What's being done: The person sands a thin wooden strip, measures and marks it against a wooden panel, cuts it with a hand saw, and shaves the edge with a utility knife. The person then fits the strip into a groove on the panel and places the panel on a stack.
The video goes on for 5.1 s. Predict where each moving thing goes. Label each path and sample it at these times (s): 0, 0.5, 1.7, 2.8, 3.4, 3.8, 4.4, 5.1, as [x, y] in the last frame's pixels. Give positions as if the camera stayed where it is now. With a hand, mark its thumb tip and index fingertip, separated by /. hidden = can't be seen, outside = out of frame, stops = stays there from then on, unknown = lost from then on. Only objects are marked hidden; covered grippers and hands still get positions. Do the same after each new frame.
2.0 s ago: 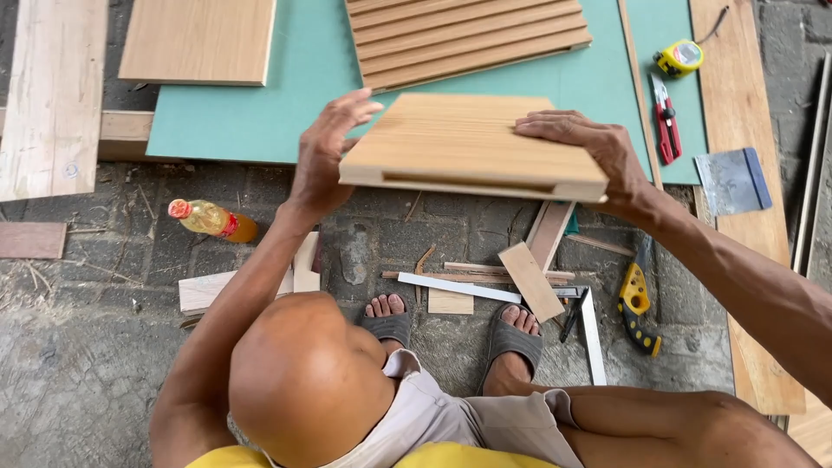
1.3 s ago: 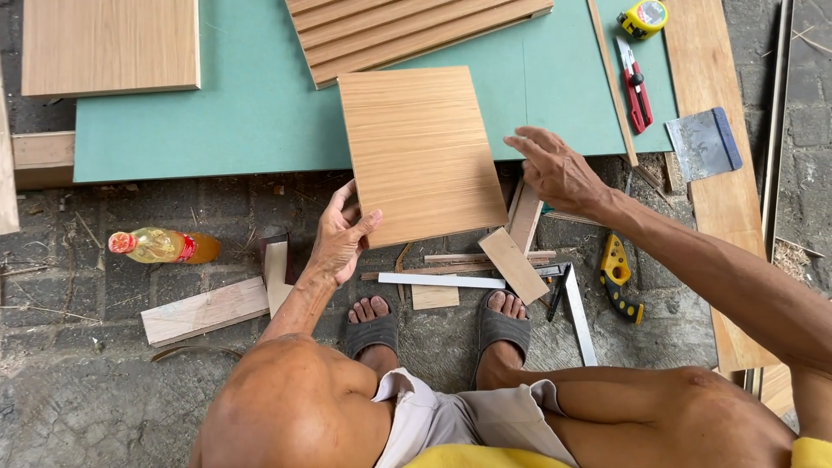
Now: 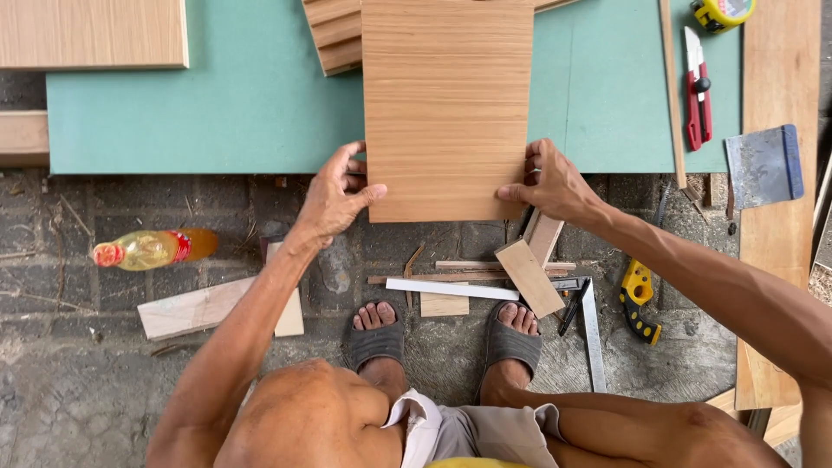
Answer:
long thin wooden strip: [672, 78] [672, 78] [672, 102] [470, 305] [439, 324] [430, 321] [449, 286] [500, 216]
left hand: [381, 189]/[359, 146] [340, 68]/[321, 58] [465, 149]/[466, 131] [381, 238]/[359, 204] [342, 211]/[347, 180] [344, 215]/[355, 186] [350, 210]/[351, 191] [347, 198]/[341, 189]
right hand: [505, 188]/[530, 155] [521, 129]/[526, 128] [659, 100]/[666, 106] [550, 316]/[549, 312] [518, 361]/[513, 361] [507, 363]/[499, 358] [532, 329]/[533, 311] [562, 203]/[568, 204]

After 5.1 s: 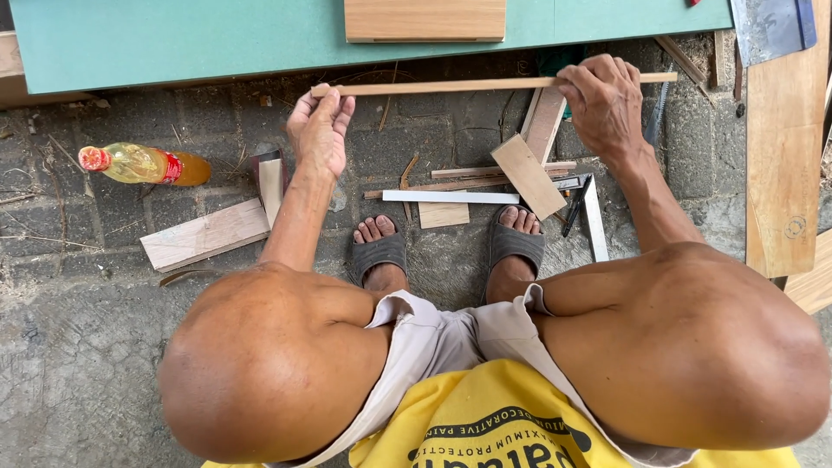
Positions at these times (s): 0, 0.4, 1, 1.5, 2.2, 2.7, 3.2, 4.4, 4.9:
long thin wooden strip: [494, 85] [488, 74] [491, 81] [496, 88] [497, 96] [576, 77] [562, 54] [578, 51] [582, 57]
rectangular wooden sanding block: [528, 177] [528, 177] [528, 177] [528, 177] [528, 177] [528, 177] [528, 177] [603, 36] [583, 42]
left hand: [336, 95]/[328, 87] [332, 76]/[328, 76] [331, 87]/[325, 82] [330, 90]/[325, 84] [327, 109]/[317, 100] [509, 110]/[505, 95] [548, 79]/[549, 97] [552, 95]/[563, 98] [553, 113]/[565, 112]
right hand: [560, 78]/[566, 80] [553, 74]/[556, 69] [557, 81]/[563, 73] [562, 90]/[567, 79] [567, 97]/[577, 85] [548, 142]/[550, 140] [590, 168]/[594, 165] [586, 56]/[617, 0] [576, 38]/outside

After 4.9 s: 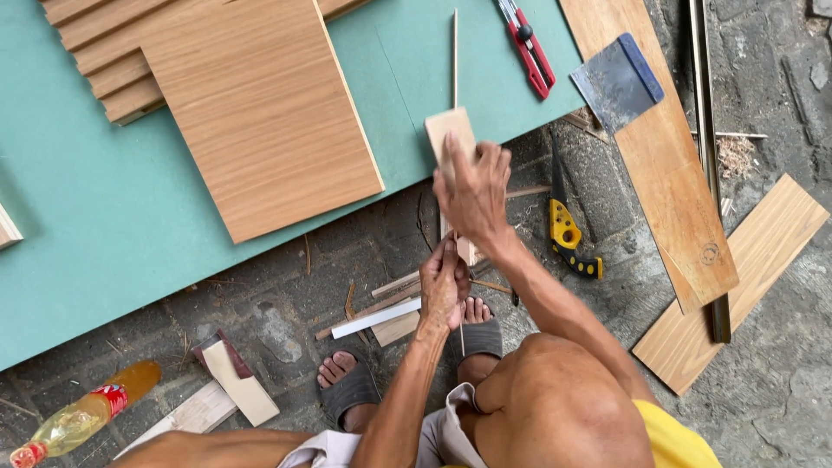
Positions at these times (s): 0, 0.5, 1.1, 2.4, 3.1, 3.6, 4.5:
long thin wooden strip: [458, 182] [459, 185] [455, 187] [449, 190] [448, 174] [450, 136] [442, 134]
rectangular wooden sanding block: [456, 162] [462, 156] [459, 72] [453, 71] [481, 99] [498, 174] [457, 189]
left hand: [450, 243]/[462, 232] [457, 251]/[466, 237] [452, 254]/[459, 237] [451, 261]/[458, 244] [464, 287]/[464, 278] [437, 227]/[457, 240] [434, 224]/[447, 239]
right hand: [445, 171]/[452, 135] [447, 168]/[460, 129] [442, 80]/[454, 52] [438, 81]/[446, 53] [465, 110]/[481, 72] [486, 182]/[501, 146] [447, 209]/[446, 178]

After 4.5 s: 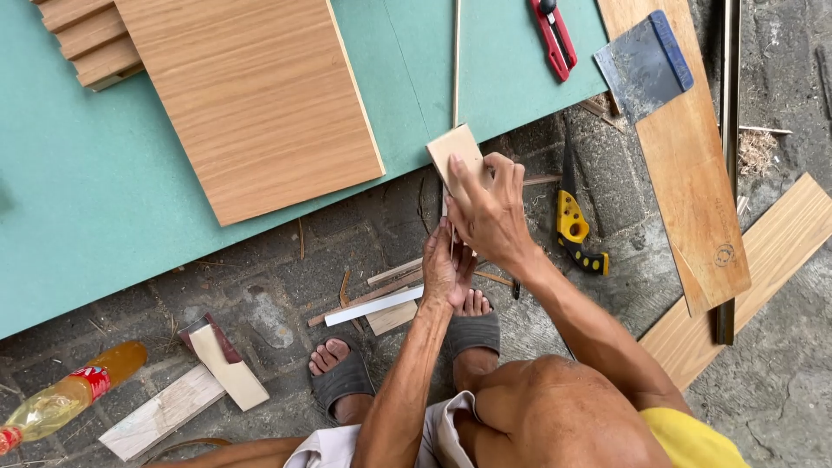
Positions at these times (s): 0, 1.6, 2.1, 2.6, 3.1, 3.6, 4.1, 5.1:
long thin wooden strip: [455, 114] [449, 143] [447, 136] [642, 178] [488, 132] [461, 183] [459, 172] [457, 181]
rectangular wooden sanding block: [468, 175] hidden [449, 220] [521, 243] [517, 203] [524, 183] [466, 151] [471, 123]
left hand: [442, 213]/[456, 229] [431, 259]/[444, 280] [433, 258]/[445, 279] [361, 241]/[367, 250] [442, 220]/[454, 215] [452, 269]/[465, 277] [453, 263]/[465, 276] [450, 270]/[462, 285]

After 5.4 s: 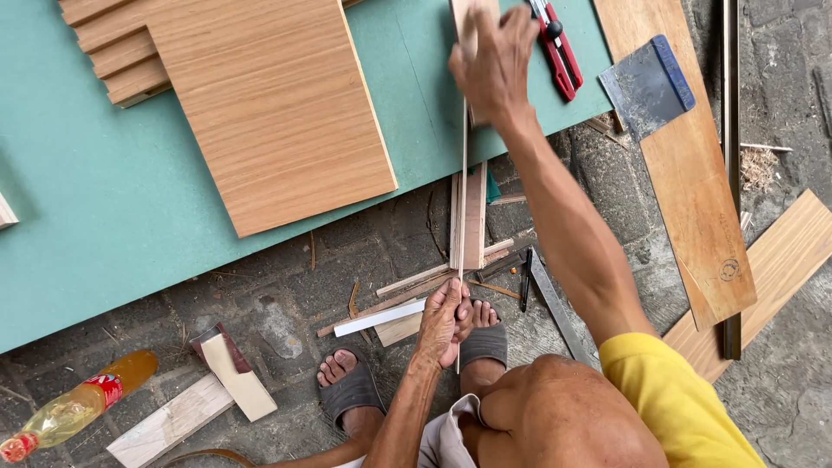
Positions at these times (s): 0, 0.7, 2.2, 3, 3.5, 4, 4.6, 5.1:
long thin wooden strip: [464, 192] [463, 191] [462, 195] [473, 189] [453, 189] [428, 252] [534, 285] [439, 296]
rectangular wooden sanding block: [478, 45] [472, 51] [498, 156] [521, 252] [499, 289] [441, 255] stops
left hand: [455, 279]/[468, 294] [458, 281]/[467, 296] [454, 295]/[460, 274] [476, 231]/[478, 234] [458, 215]/[465, 207] [435, 273]/[464, 241] [307, 390]/[310, 323] [266, 287]/[253, 273]
right hand: [461, 62]/[473, 31] [459, 68]/[467, 43] [496, 189]/[491, 163] [529, 293]/[517, 268] [509, 335]/[500, 304] [490, 296]/[495, 270] [488, 289]/[496, 273] [393, 291]/[395, 280]

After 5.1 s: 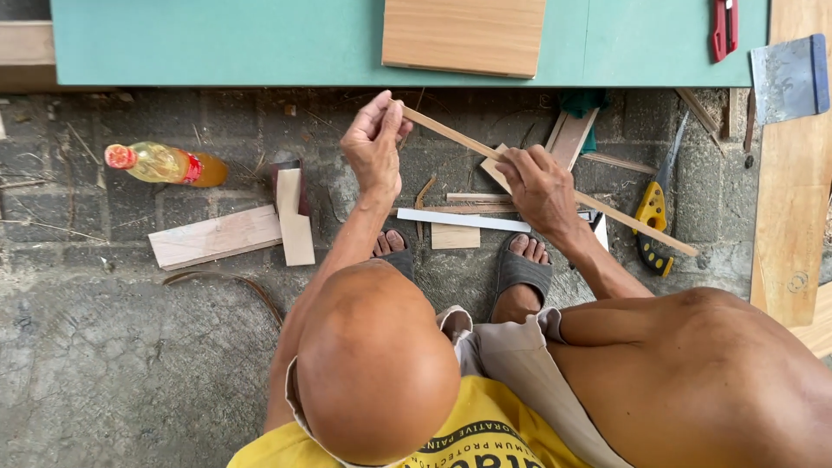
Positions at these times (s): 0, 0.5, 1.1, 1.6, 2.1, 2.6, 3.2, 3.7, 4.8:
long thin wooden strip: [546, 181] [569, 120] [572, 103] [578, 98] [585, 93] [582, 92] [583, 88] [571, 89] [587, 91]
black pen: [583, 248] [583, 248] [583, 248] [583, 248] [583, 248] [583, 248] [583, 248] [591, 244] [554, 101]
left hand: [398, 109]/[388, 96] [422, 100]/[408, 95] [425, 99]/[421, 95] [415, 86]/[411, 86] [453, 77]/[457, 76] [458, 78]/[465, 77] [465, 76]/[464, 74] [468, 76]/[465, 74] [458, 77]/[465, 76]
right hand: [500, 166]/[505, 158] [547, 120]/[549, 112] [549, 100]/[554, 96] [552, 95]/[558, 90] [550, 89]/[557, 85] [548, 90]/[555, 81] [616, 91]/[626, 85] [590, 240]/[605, 253] [536, 91]/[528, 87]

